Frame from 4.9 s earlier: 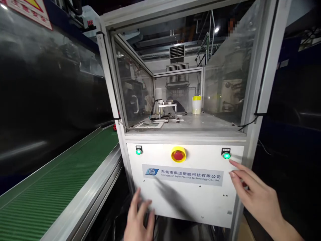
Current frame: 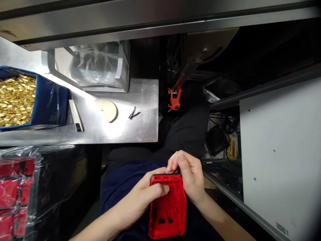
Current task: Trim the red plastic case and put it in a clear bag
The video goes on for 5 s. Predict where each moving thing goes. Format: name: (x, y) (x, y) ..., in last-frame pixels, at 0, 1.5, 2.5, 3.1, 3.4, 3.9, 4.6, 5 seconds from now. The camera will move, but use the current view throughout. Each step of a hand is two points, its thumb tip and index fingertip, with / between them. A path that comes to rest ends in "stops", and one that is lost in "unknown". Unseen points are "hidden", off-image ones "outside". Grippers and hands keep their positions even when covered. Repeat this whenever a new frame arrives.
red plastic case with black edge: (168, 206) (169, 209) (168, 209) (169, 210) (168, 209) (175, 221) (173, 220) (172, 218)
left hand: (171, 188)/(176, 182) (177, 193)/(176, 188) (177, 192)/(177, 186) (177, 192)/(178, 184) (177, 193)/(177, 184) (200, 226)/(185, 218) (195, 220)/(187, 217) (194, 217)/(186, 214)
right hand: (179, 154)/(174, 172) (180, 161)/(173, 179) (181, 174)/(169, 180) (182, 164)/(175, 164) (199, 165)/(192, 162) (170, 188)/(161, 194) (170, 185)/(165, 193) (171, 180)/(167, 186)

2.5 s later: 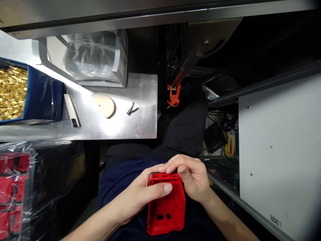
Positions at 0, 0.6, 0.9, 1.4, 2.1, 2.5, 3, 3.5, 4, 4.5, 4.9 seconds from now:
red plastic case with black edge: (166, 204) (167, 204) (166, 204) (173, 215) (170, 214) (170, 212) (170, 209) (170, 208) (168, 207) (154, 179) (147, 157)
left hand: (175, 187)/(175, 181) (175, 187)/(176, 179) (175, 188)/(176, 179) (199, 219)/(183, 212) (194, 214)/(185, 211) (192, 210)/(184, 208) (191, 207)/(179, 208) (189, 205)/(178, 208) (185, 200)/(182, 200) (141, 146)/(163, 147) (127, 137)/(145, 128)
right hand: (180, 169)/(167, 175) (180, 159)/(173, 159) (197, 160)/(191, 157) (168, 183)/(159, 189) (168, 180)/(163, 188) (169, 175)/(165, 181) (172, 171)/(170, 184) (177, 172)/(170, 185) (177, 167)/(173, 180) (181, 149)/(176, 151) (153, 179)/(147, 176)

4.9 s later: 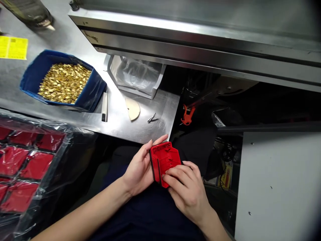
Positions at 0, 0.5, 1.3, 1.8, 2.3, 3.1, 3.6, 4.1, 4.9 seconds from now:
red plastic case with black edge: (166, 163) (146, 166) (141, 184) (147, 184) (149, 185) (149, 184) (152, 183) (150, 183) (149, 184)
metal nail clipper: (152, 118) (152, 118) (164, 146) (149, 167) (150, 169) (150, 168) (162, 154) (159, 157) (146, 167)
left hand: (153, 141)/(166, 137) (140, 147)/(151, 141) (142, 188)/(148, 156) (151, 184)/(156, 156) (153, 186)/(157, 153) (154, 184)/(158, 155) (152, 179)/(158, 156) (147, 185)/(156, 157) (151, 186)/(159, 158)
right hand: (168, 186)/(163, 180) (152, 186)/(151, 164) (160, 149)/(158, 148) (151, 175)/(148, 170) (153, 173)/(149, 168) (152, 173)/(149, 166) (165, 157)/(161, 153) (162, 161)/(160, 155) (155, 172)/(147, 166)

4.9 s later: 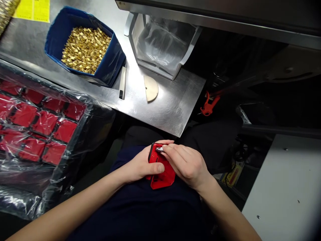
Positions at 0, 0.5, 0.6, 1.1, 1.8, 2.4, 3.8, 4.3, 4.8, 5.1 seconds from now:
red plastic case with black edge: (161, 166) (164, 166) (164, 166) (162, 164) (168, 159) (169, 164) (168, 151) (174, 149) (161, 155) (135, 149)
metal nail clipper: (160, 149) (177, 133) (178, 126) (171, 112) stops
left hand: (165, 170)/(173, 143) (165, 167)/(172, 143) (166, 161)/(171, 142) (171, 162)/(168, 145) (163, 132)/(172, 134) (171, 145)/(179, 150) (169, 139)/(172, 132) (176, 177)/(170, 125) (141, 135)/(160, 125) (127, 134)/(143, 128)
right hand: (168, 157)/(161, 149) (176, 137)/(178, 132) (175, 128)/(177, 126) (173, 145)/(171, 148) (169, 166)/(166, 173) (173, 163)/(168, 172) (175, 151)/(175, 163) (194, 139)/(183, 146) (173, 137)/(163, 144) (156, 121)/(155, 126)

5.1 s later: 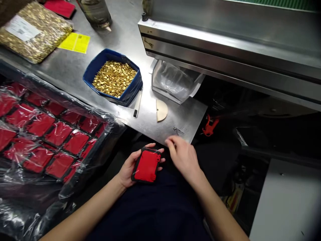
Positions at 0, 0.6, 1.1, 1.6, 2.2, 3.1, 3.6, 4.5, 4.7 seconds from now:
cream half-round felt pad: (161, 110) (171, 139) (162, 164) (159, 173) (159, 163) (159, 163) (161, 169) (162, 167) (160, 161)
left hand: (141, 150)/(154, 145) (145, 146)/(155, 152) (152, 145)/(159, 151) (154, 144)/(160, 151) (155, 143)/(161, 152) stops
right hand: (167, 140)/(165, 144) (168, 141)/(168, 137) (164, 172)/(163, 169) (162, 176)/(162, 174) (161, 170)/(163, 168) stops

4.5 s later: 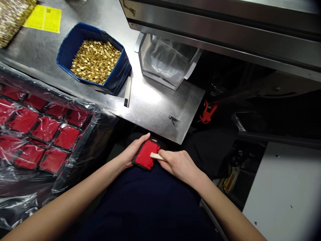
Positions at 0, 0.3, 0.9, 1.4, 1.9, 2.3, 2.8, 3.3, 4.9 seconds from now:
red plastic case with black edge: (146, 155) (146, 154) (143, 152) (142, 155) (142, 158) (144, 161) (156, 163) (163, 164) (176, 147)
cream half-round felt pad: (157, 157) (155, 151) (150, 144) (150, 112) stops
orange air blow gun: (208, 112) (208, 112) (208, 112) (213, 106) (201, 124) (177, 175) (196, 177) (204, 166) (219, 111)
left hand: (150, 134)/(156, 141) (150, 133)/(156, 140) (148, 132)/(153, 143) (140, 136)/(150, 137) (137, 141)/(146, 137) (144, 153)/(146, 141) (160, 177)/(155, 139) (156, 177)/(169, 145) (170, 135)/(170, 129)
right hand: (155, 160)/(157, 160) (156, 159)/(157, 158) (153, 145)/(156, 145) (204, 113)/(201, 110) (208, 123)/(201, 116) (190, 174)/(192, 173) (215, 181)/(221, 187) (215, 175)/(220, 180) (180, 149)/(178, 142)

